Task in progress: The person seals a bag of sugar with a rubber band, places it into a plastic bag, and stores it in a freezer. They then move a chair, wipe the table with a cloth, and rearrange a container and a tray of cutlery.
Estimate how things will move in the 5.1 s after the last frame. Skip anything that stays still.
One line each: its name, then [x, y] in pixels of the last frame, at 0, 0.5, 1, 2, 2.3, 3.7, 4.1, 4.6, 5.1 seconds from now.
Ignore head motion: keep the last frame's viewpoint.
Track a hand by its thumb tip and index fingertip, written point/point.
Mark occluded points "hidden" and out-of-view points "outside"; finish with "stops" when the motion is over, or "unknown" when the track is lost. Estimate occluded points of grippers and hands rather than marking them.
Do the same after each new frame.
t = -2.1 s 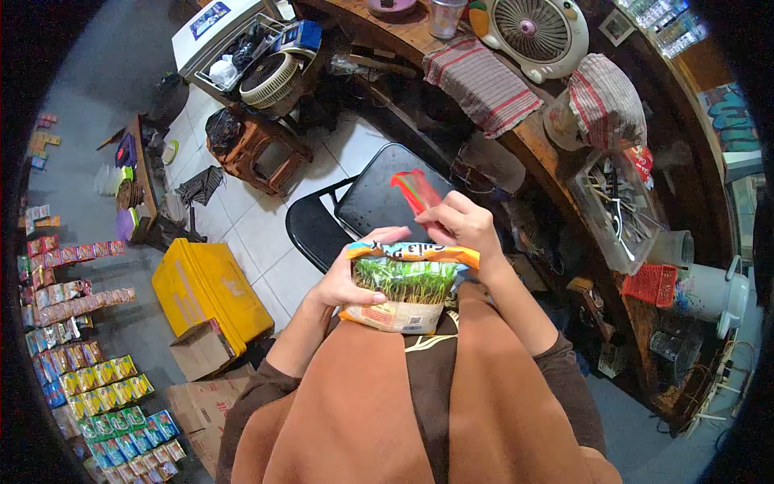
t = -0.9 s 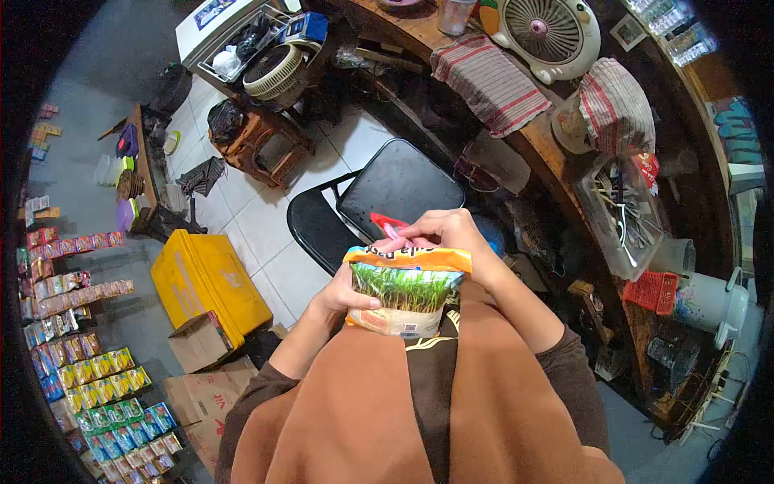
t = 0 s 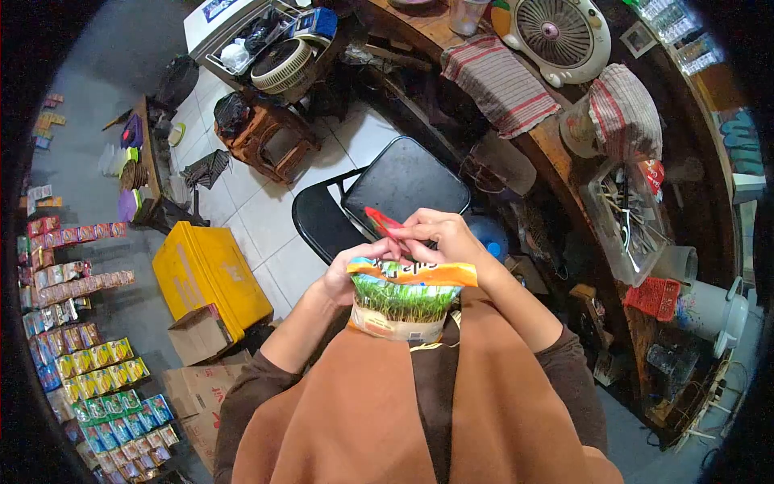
orange and green sugar bag: [406, 299] [407, 302] [409, 304] [412, 304] [414, 303] [497, 307] [502, 307] [485, 299] [462, 302]
red and green tea packet: [385, 224] [383, 236] [397, 244] [408, 244] [410, 244] [653, 222] [645, 232] stops
left hand: [374, 234]/[395, 257] [392, 244]/[412, 254] [394, 249]/[399, 262] [402, 250]/[410, 259] [399, 253]/[410, 256] [504, 258]/[494, 274] [505, 259]/[497, 272] [459, 240]/[482, 259] [441, 271]/[447, 257]
right hand: [403, 249]/[393, 231] [403, 254]/[397, 242] [420, 245]/[412, 239] [418, 244]/[419, 237] [427, 245]/[426, 237] [674, 233]/[672, 233] [621, 242]/[615, 240] [507, 283]/[503, 267] [487, 275]/[475, 259]

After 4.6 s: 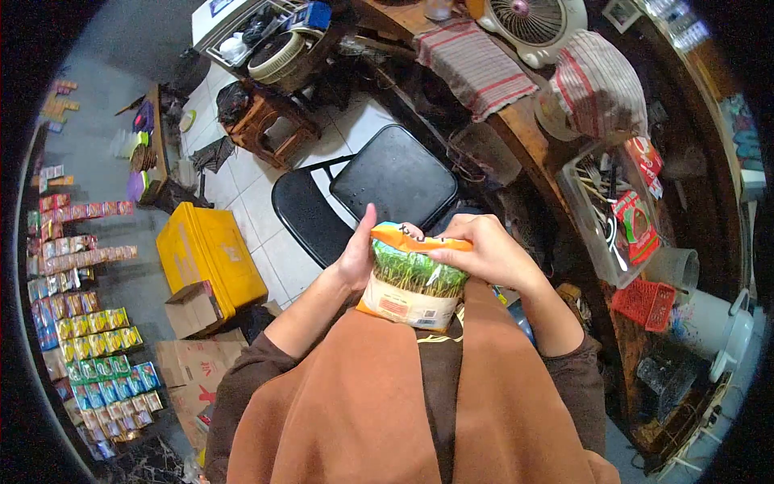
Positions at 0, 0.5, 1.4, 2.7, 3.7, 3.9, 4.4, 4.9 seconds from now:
orange and green sugar bag: [415, 277] [391, 279] [369, 298] [353, 234] [323, 265] [291, 263] [225, 255] [229, 246]
left hand: [386, 213]/[417, 236] [370, 245]/[378, 231] [369, 285]/[397, 259] [330, 220]/[346, 195] [313, 245]/[319, 216] [282, 245]/[293, 216] [221, 240]/[235, 217] [204, 238]/[222, 203]
right hand: [437, 261]/[440, 245] [419, 252]/[407, 235] [397, 271]/[376, 262] [369, 182]/[386, 164] [320, 231]/[304, 228] [281, 231]/[284, 223] [223, 224]/[219, 211] [235, 249]/[264, 207]

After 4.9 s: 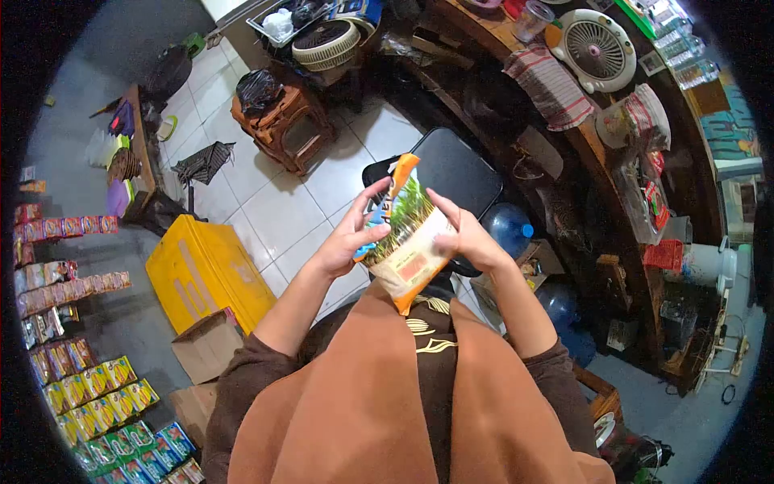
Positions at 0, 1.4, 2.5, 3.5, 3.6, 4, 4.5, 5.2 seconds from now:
orange and green sugar bag: [408, 238] [417, 284] [416, 279] [407, 283] [406, 281] [393, 237] [393, 213] [422, 235]
left hand: [390, 225]/[388, 182] [410, 246]/[431, 238] [414, 285]/[427, 243] [397, 294]/[378, 258] [395, 290]/[373, 257] [378, 229]/[352, 225] [369, 203]/[343, 204] [411, 257]/[392, 218]
right hand: [428, 240]/[433, 192] [440, 250]/[434, 240] [440, 266]/[448, 239] [442, 311]/[424, 284] [438, 315]/[418, 287] [412, 257]/[407, 249] [417, 237]/[425, 221] [411, 276]/[425, 212]

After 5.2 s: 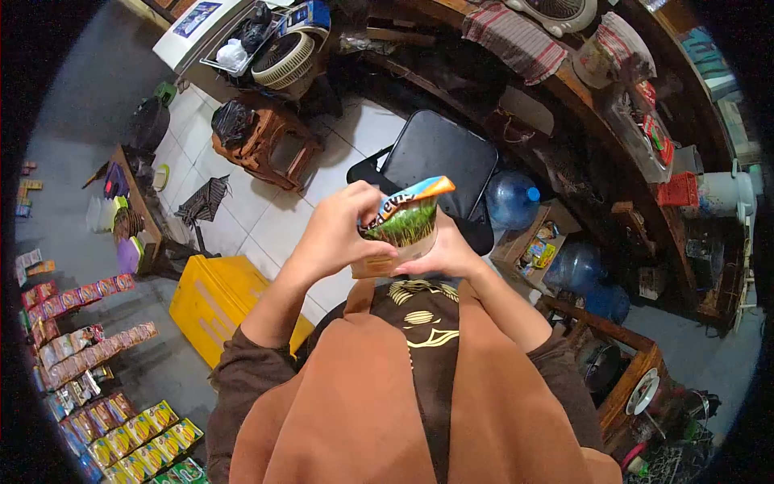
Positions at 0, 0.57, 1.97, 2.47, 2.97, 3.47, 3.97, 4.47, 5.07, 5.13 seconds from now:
orange and green sugar bag: [400, 227] [412, 200] [418, 213] [445, 204] [400, 163] [230, 134] [247, 118] [316, 58] outside outside
left hand: [392, 254]/[360, 219] [391, 229]/[360, 148] [414, 229]/[409, 191] [441, 225]/[430, 188] [411, 191]/[373, 168] [222, 149]/[229, 148] [235, 132]/[252, 125] [299, 71]/[311, 70] [308, 2]/[315, 6] [307, 1]/[315, 5]
right hand: [399, 273]/[402, 202] [399, 244]/[415, 190] [450, 204]/[459, 197] [477, 185]/[480, 173] [456, 151]/[447, 107] [261, 152]/[252, 106] [261, 116]/[288, 89] [307, 62]/[349, 47] outside outside

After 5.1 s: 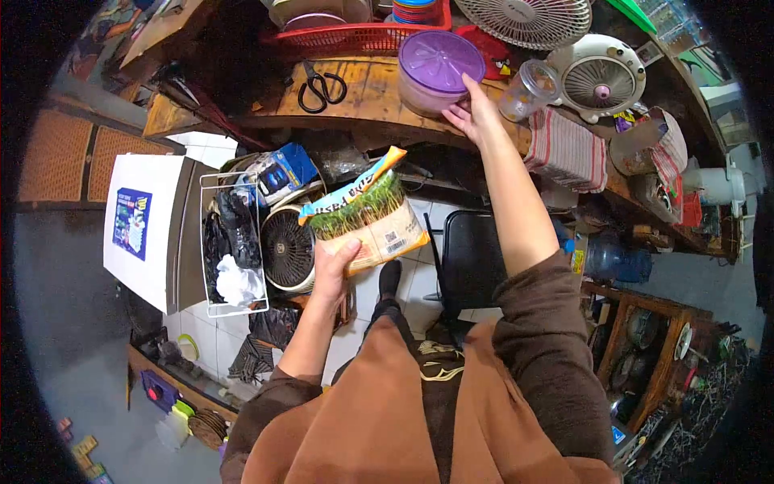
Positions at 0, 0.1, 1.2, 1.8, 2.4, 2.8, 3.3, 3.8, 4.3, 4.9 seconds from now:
orange and green sugar bag: [364, 215] [360, 214] [479, 230] [588, 392] [639, 383] [662, 397] [653, 412] [637, 405] [632, 402] [631, 397]
round container with purple lid: [440, 70] [439, 69] [574, 259] [594, 447] [617, 433] [636, 436] [625, 445] [636, 434] [643, 425] [627, 419]
gray refrigerator door: hidden hidden [563, 433] [563, 433] [563, 433] [563, 433] [563, 433] [576, 410] [541, 451] [505, 434]
left hand: [357, 244]/[350, 223] [351, 240]/[346, 220] [464, 239]/[460, 220] [594, 386]/[584, 386] [646, 375]/[637, 376] [664, 394]/[664, 391] [658, 403]/[655, 413] [643, 396]/[637, 408] [638, 393]/[630, 408] [636, 389]/[630, 400]
right hand: [465, 73]/[460, 88] [465, 74]/[460, 87] [581, 293]/[570, 269] [588, 466]/[584, 457] [612, 449]/[605, 439] [634, 450]/[627, 442] [625, 463]/[616, 457] [646, 442]/[633, 439] [651, 429]/[646, 427] [639, 419]/[627, 418]

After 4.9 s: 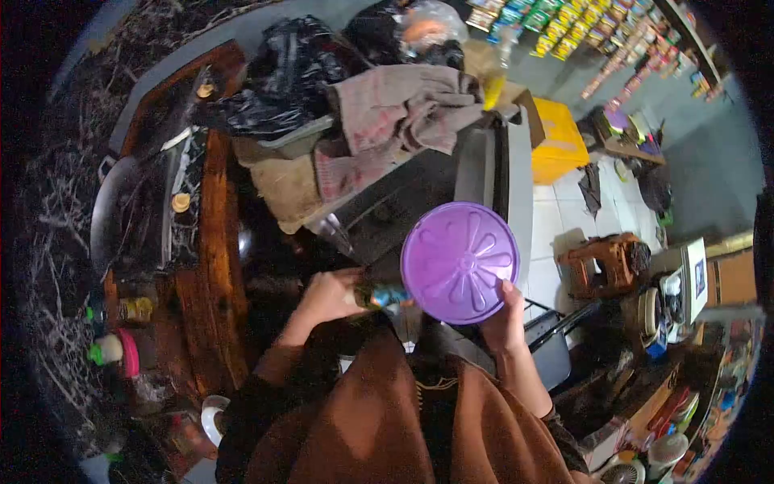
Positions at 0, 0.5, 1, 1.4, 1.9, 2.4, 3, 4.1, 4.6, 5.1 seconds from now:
orange and green sugar bag: [379, 295] [388, 270] [368, 290] [342, 286] [331, 288] [392, 269] [465, 267] [502, 260] [494, 260] hidden
round container with purple lid: [460, 263] [535, 253] [457, 225] [375, 185] hidden hidden hidden hidden hidden hidden
left hand: [369, 313]/[369, 285] [387, 287]/[373, 270] [369, 300]/[357, 293] [342, 294]/[323, 292] [332, 298]/[310, 297] [395, 278]/[382, 267] [462, 274]/[452, 259] [474, 266]/[477, 261] [459, 266]/[458, 255] [384, 147]/[358, 142]
right hand: [508, 282]/[481, 270] [570, 271]/[547, 258] [486, 231]/[476, 231] [393, 197]/[398, 197] [336, 163]/[353, 165] [412, 248]/[404, 227] [470, 278]/[470, 262] [498, 270]/[510, 267] [485, 267]/[488, 267] [415, 177]/[414, 169]

